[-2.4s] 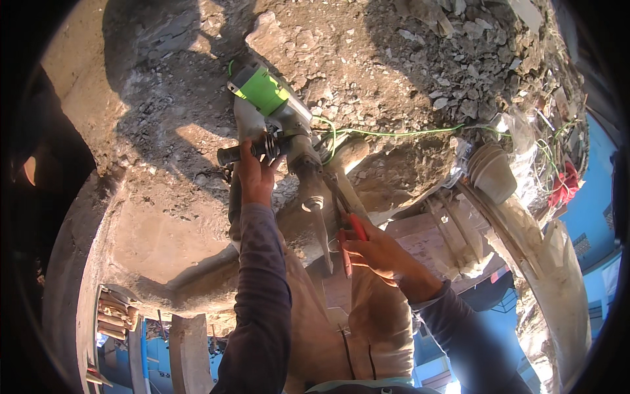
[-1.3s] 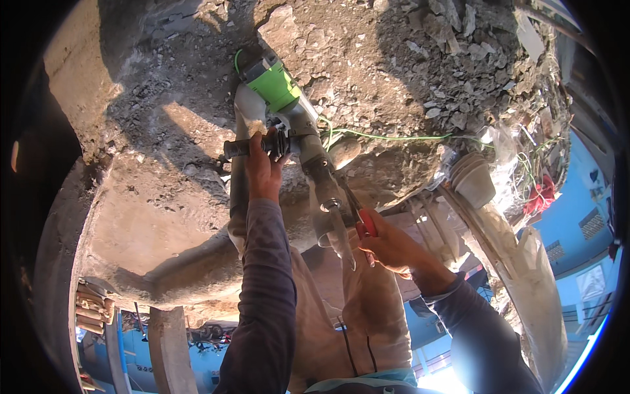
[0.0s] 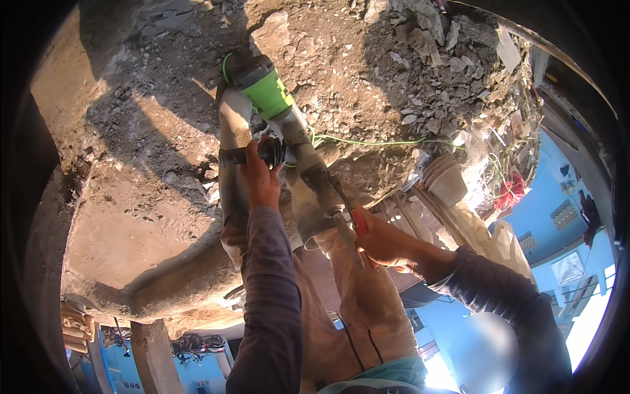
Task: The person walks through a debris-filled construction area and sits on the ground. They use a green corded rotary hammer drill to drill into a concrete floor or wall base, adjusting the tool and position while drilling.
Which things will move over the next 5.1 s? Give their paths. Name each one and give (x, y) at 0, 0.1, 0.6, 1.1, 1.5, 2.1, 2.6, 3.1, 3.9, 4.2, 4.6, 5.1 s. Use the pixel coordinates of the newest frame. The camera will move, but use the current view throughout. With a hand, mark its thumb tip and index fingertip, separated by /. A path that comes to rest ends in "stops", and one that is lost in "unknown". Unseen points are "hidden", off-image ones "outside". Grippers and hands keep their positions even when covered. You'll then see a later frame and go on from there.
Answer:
red-handled pliers: (354, 217) (354, 217) (356, 216) (354, 220) (351, 225) (357, 218) (360, 213) (354, 218) (349, 226) (349, 224) (380, 208) (372, 204)
left hand: (253, 141)/(253, 138) (253, 141)/(254, 138) (254, 142)/(257, 140) (254, 148)/(256, 144) (252, 150)/(257, 146) (253, 145)/(258, 140) (257, 145)/(260, 141) (253, 149)/(259, 148) (250, 153)/(257, 151) (249, 152)/(255, 149) (258, 144)/(260, 140) (258, 143)/(263, 139)
right hand: (352, 241)/(348, 221) (351, 243)/(349, 236) (356, 240)/(361, 247) (356, 245)/(357, 250) (352, 248)/(349, 246) (359, 240)/(356, 232) (355, 236)/(366, 238) (354, 244)/(354, 243) (345, 253)/(337, 244) (352, 254)/(334, 237) (391, 232)/(376, 208) (382, 228)/(367, 203)

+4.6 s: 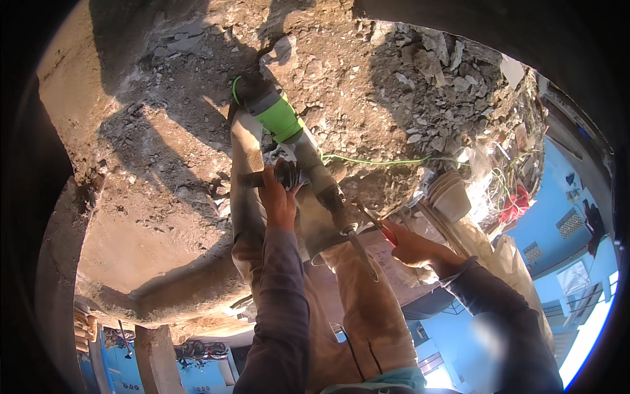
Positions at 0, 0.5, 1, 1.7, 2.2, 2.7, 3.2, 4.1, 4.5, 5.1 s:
green and grey rotary hammer drill: (300, 146) (300, 146) (303, 147) (311, 145) (311, 144) (313, 143) (315, 143) (295, 148) (287, 153) (287, 153)
red-handled pliers: (384, 230) (376, 227) (372, 230) (380, 219) (393, 214) (389, 217) (392, 214) (376, 227) (371, 243) (364, 236)
left hand: (269, 166)/(271, 162) (269, 166)/(274, 162) (270, 167)/(275, 164) (282, 161)/(289, 158) (282, 160)/(290, 156) (286, 159)/(292, 157) (288, 159)/(294, 156) (239, 173)/(235, 170) (270, 200)/(269, 183) (358, 228)/(353, 218)
right hand: (394, 251)/(380, 229) (384, 249)/(371, 225) (377, 251)/(366, 233) (390, 239)/(377, 212) (403, 234)/(396, 212) (395, 238)/(407, 241) (398, 236)/(395, 233) (380, 249)/(373, 238) (377, 264)/(368, 241) (366, 261)/(354, 250)

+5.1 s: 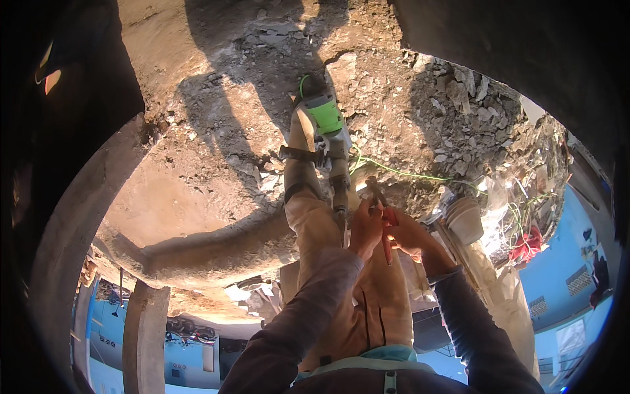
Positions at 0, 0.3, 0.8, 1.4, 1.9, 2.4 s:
red-handled pliers: (384, 212) (368, 202) (366, 200) (363, 199) stops
left hand: (380, 205)/(377, 199) (368, 200)/(373, 198) (374, 201)/(378, 198) (371, 198)/(378, 197) (369, 201)/(378, 202) (351, 201)/(370, 195)
right hand: (383, 229)/(375, 219) (372, 213)/(371, 212) (368, 211)/(368, 208) (359, 210)/(364, 207) (360, 212)/(364, 206) (355, 214)/(360, 210)

